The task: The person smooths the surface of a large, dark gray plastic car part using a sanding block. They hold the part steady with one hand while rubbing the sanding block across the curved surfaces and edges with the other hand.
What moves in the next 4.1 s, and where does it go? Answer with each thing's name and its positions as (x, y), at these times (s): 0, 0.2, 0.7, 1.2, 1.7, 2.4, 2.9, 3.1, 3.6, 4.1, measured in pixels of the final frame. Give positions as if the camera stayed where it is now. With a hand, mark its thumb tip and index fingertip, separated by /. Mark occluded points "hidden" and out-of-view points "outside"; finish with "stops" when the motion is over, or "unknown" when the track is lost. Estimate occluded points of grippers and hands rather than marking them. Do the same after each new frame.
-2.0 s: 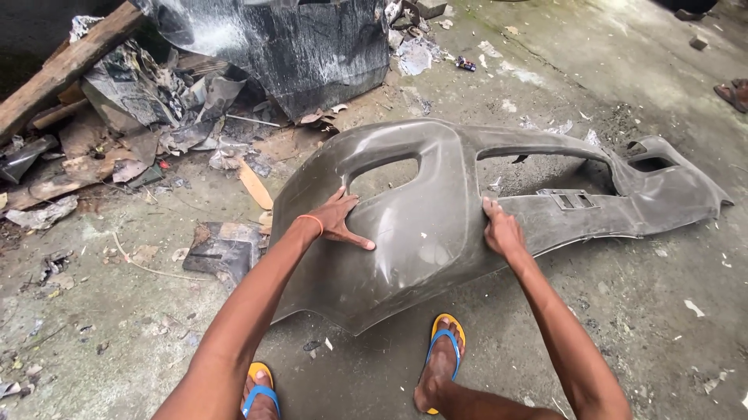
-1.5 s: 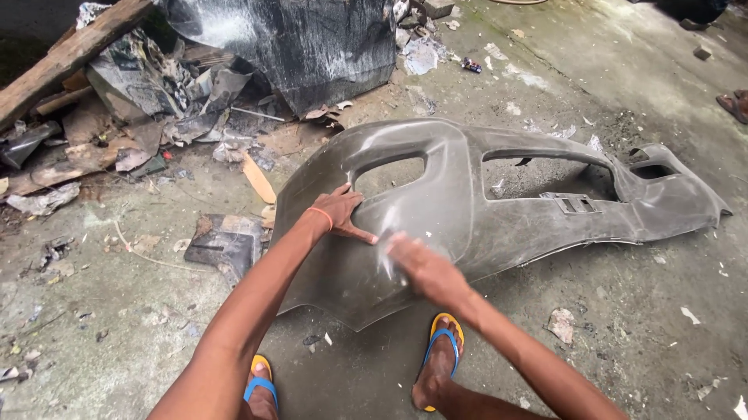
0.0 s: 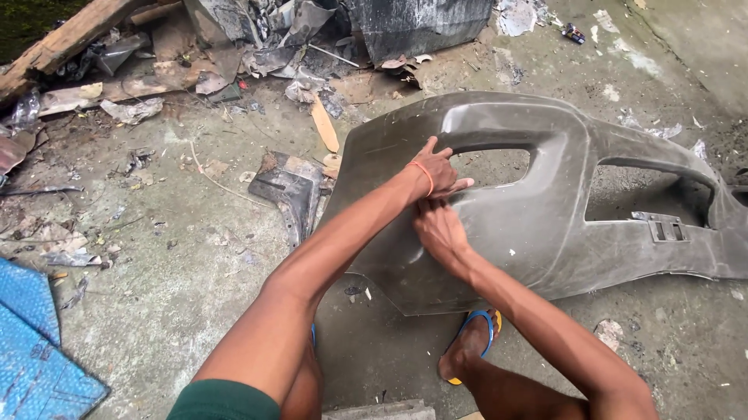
small gray sanding pad: (428, 208) (376, 247) (372, 249) (379, 281) (377, 287) (382, 289) (353, 271) (392, 293) (341, 266) (389, 299)
left hand: (469, 184)/(444, 181) (471, 188)/(447, 182) (464, 186)/(441, 182) (468, 188)/(446, 184) (460, 191)/(435, 190) (458, 207)/(424, 193) (457, 204)/(427, 190) (458, 207)/(426, 193) (454, 205)/(431, 188) (453, 200)/(439, 180)
right hand: (419, 221)/(419, 223) (377, 269)/(372, 256) (368, 266)/(364, 260) (393, 313)/(376, 289) (385, 318)/(374, 292) (390, 321)/(377, 297) (358, 297)/(348, 275) (394, 330)/(384, 298) (347, 290)/(333, 273) (405, 334)/(392, 315)

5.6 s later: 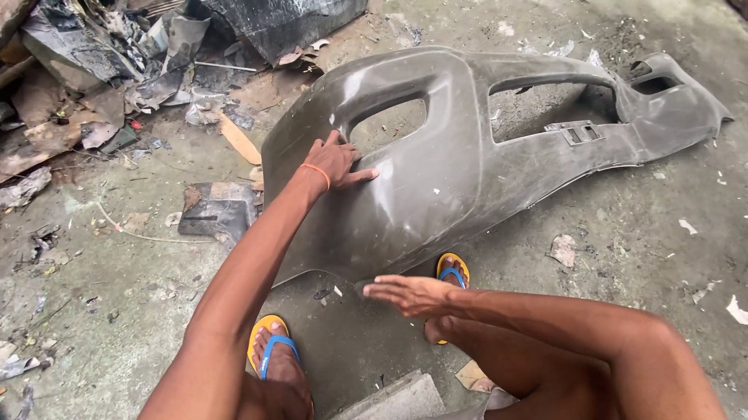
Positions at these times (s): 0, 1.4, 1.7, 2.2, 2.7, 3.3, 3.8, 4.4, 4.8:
small gray sanding pad: (376, 288) (407, 179) (397, 189) (471, 126) (480, 134) (482, 136) (484, 134) (479, 137) (480, 139)
left hand: (377, 172)/(354, 165) (374, 157)/(365, 152) (373, 153)/(362, 159) (382, 202)/(367, 169) (393, 218)/(379, 175) (395, 218)/(381, 175) (391, 217)/(379, 177) (387, 220)/(379, 175) (383, 171)/(374, 175)
right hand: (418, 304)/(390, 300) (424, 203)/(399, 185) (417, 214)/(385, 194) (479, 153)/(462, 129) (493, 156)/(470, 138) (493, 155)/(472, 139) (488, 159)/(477, 136) stops

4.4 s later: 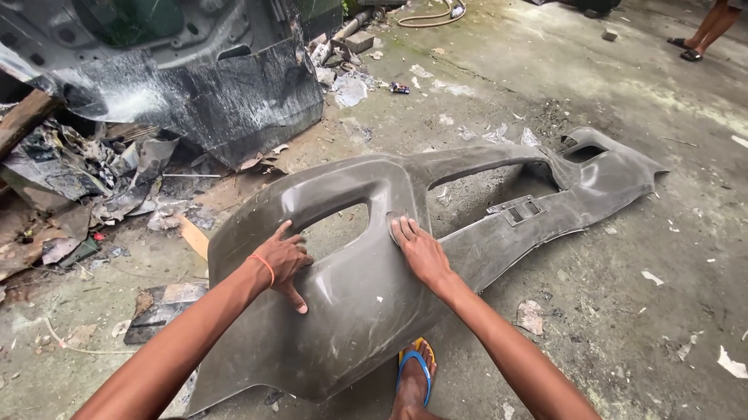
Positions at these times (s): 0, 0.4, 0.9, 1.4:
small gray sanding pad: (399, 222) (399, 224) (395, 223) (363, 246)
left hand: (307, 315)/(305, 269) (311, 264)/(307, 268) (307, 263)/(302, 268) (284, 280)/(309, 261)
right hand: (411, 244)/(395, 223) (408, 244)/(393, 225) (409, 244)/(388, 224) (398, 273)/(350, 251)

